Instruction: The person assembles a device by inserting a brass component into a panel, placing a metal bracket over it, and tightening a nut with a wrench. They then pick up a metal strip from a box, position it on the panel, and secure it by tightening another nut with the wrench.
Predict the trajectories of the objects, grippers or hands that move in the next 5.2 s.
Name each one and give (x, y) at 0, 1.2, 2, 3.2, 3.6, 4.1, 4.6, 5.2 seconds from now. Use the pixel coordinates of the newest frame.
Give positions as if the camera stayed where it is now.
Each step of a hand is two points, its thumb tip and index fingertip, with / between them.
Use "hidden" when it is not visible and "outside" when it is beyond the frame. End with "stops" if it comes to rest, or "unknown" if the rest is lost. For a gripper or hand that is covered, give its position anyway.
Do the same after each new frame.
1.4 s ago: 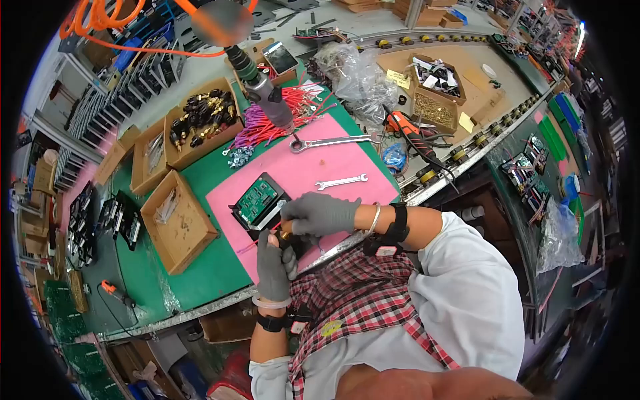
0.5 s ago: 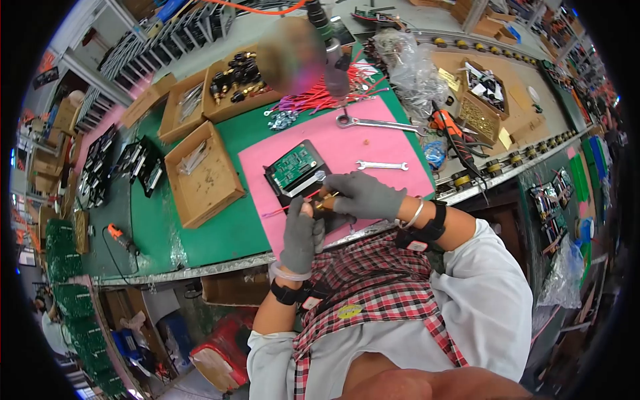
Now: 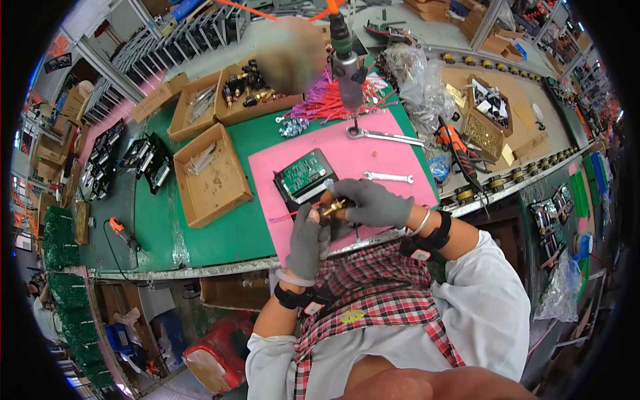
black panel with green circuit board and red and blue wires: (310, 190) (310, 190) (310, 190) (313, 207) (314, 220) (316, 228) stops
brass connector with black body: (327, 210) (327, 225) (323, 251) (331, 263) (331, 268) (334, 262) (325, 262) (327, 258)
black insulating ring: hidden (349, 201) (368, 184) (384, 192) stops
brass nut: (339, 205) (346, 164) stops
left hand: (312, 210)/(324, 213) (304, 221)/(329, 227) (308, 241)/(324, 257) (323, 261)/(330, 268) (326, 261)/(332, 269) (330, 262)/(331, 274) (316, 260)/(321, 275) (322, 262)/(324, 277)
right hand: (337, 215)/(324, 196) (347, 219)/(332, 195) (370, 190)/(365, 181) (334, 218)/(327, 206) (344, 223)/(336, 220) (346, 234)/(337, 231) (334, 235)/(331, 238) (337, 241)/(329, 229)

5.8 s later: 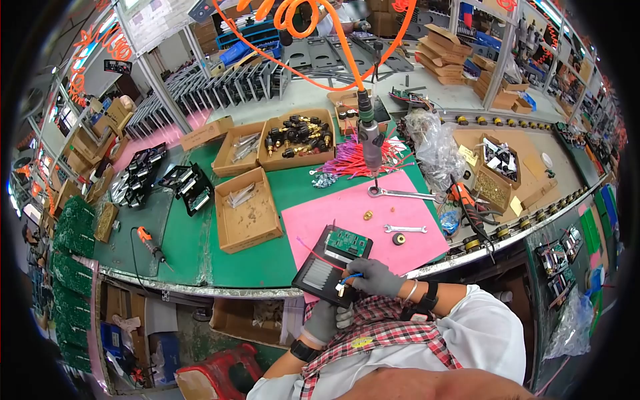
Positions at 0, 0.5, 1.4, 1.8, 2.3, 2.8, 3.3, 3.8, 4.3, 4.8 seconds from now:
black panel with green circuit board and red and blue wires: (333, 263) (332, 264) (331, 263) (332, 262) (324, 259) (322, 233) (325, 238) stops
brass connector with black body: (341, 291) (340, 292) (341, 292) (343, 297) (326, 304) (328, 278) (334, 278) stops
black insulating ring: (398, 239) (398, 239) (398, 239) (398, 239) (398, 239) (398, 239) (387, 232) (394, 234) (393, 236) (339, 264)
left hand: (339, 291)/(344, 304) (336, 291)/(335, 309) (307, 285)/(345, 289) (342, 301)/(348, 303) (328, 303)/(338, 300) (329, 273)/(334, 279) (331, 275)/(349, 279) stops
right hand: (349, 282)/(346, 275) (350, 287)/(345, 278) (347, 286)/(345, 279) (347, 288)/(345, 282) (367, 282)/(358, 267) (370, 271)/(361, 257) (384, 251)/(381, 239) (392, 252)/(388, 240) (396, 251)/(388, 240) (352, 271)/(335, 261)

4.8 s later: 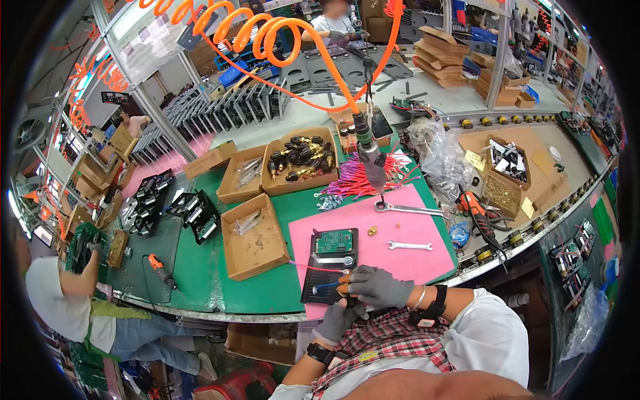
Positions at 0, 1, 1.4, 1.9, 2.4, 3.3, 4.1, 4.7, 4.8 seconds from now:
right hand: (359, 296)/(341, 288) (355, 295)/(340, 286) (343, 301)/(330, 294) (352, 296)/(337, 295) (353, 292)/(336, 283) (350, 294)/(349, 285) (351, 294)/(345, 285) (397, 225)/(394, 218) (388, 228)/(382, 221)

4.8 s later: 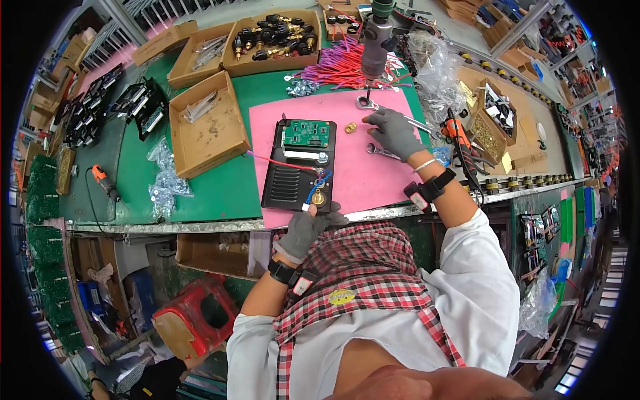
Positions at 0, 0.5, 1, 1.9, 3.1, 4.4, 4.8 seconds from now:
brass connector with black body: (318, 199) (318, 199) (318, 197) (318, 198) (318, 199) (334, 197) (334, 197)
brass nut: (351, 128) (347, 155) (319, 196) (317, 197) (318, 199) (334, 196) (334, 196)
left hand: (311, 205)/(334, 201) (310, 206)/(332, 200) (311, 205)/(335, 204) (311, 207)/(333, 199) (313, 206)/(332, 199) (288, 187)/(292, 174) (280, 185)/(285, 177)
right hand: (371, 130)/(366, 120) (354, 162)/(349, 154) (326, 196)/(320, 187) (334, 197)/(328, 186) (333, 197)/(327, 189) (402, 121)/(404, 112) (409, 117)/(410, 113)

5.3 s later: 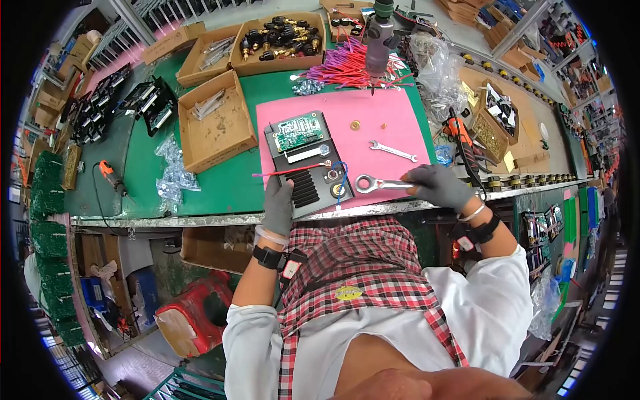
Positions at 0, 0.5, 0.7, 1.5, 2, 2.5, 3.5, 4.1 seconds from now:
large silver ratchet wrench: (398, 185) (375, 185) (373, 179) (375, 180) (371, 205) (422, 136) (381, 116) (381, 117)
left hand: (288, 181)/(292, 169) (291, 182)/(291, 168) (291, 182)/(290, 169) (291, 182)/(291, 173) (292, 177)/(294, 169) (244, 154)/(236, 159) (171, 85)/(167, 84) (187, 116)/(186, 116)
right hand: (411, 192)/(406, 179) (388, 189)/(380, 178) (383, 182)/(375, 173) (385, 179)/(382, 173) (381, 214)/(378, 207) (433, 152)/(432, 144) (391, 124)/(390, 113) (394, 127)/(392, 115)

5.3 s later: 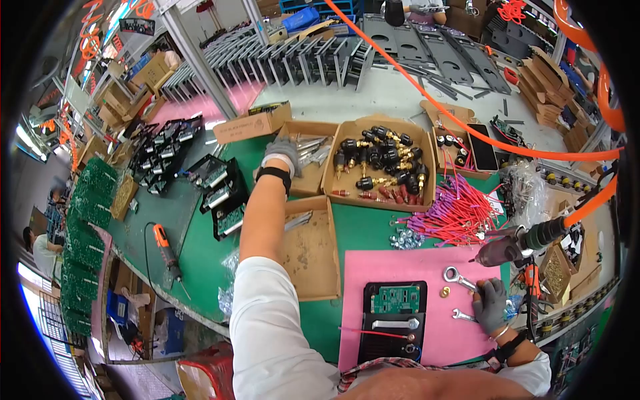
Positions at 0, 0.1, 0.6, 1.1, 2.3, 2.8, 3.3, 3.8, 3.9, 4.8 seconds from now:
bunch of metal strips: (310, 151) (310, 151) (311, 150) (311, 151) (305, 152) (303, 235) (302, 282) stops
flat metal strip: hidden hidden hidden hidden hidden (313, 160) (313, 160) (313, 160) (315, 156) (283, 229)
left hand: (298, 176)/(291, 141) (297, 176)/(291, 140) (300, 171)/(297, 136) (296, 169)/(296, 144) (292, 160)/(289, 152) (285, 255)/(283, 235) (282, 227)/(280, 219) (307, 151)/(308, 150) (308, 155)/(310, 153) (276, 234)/(275, 228)

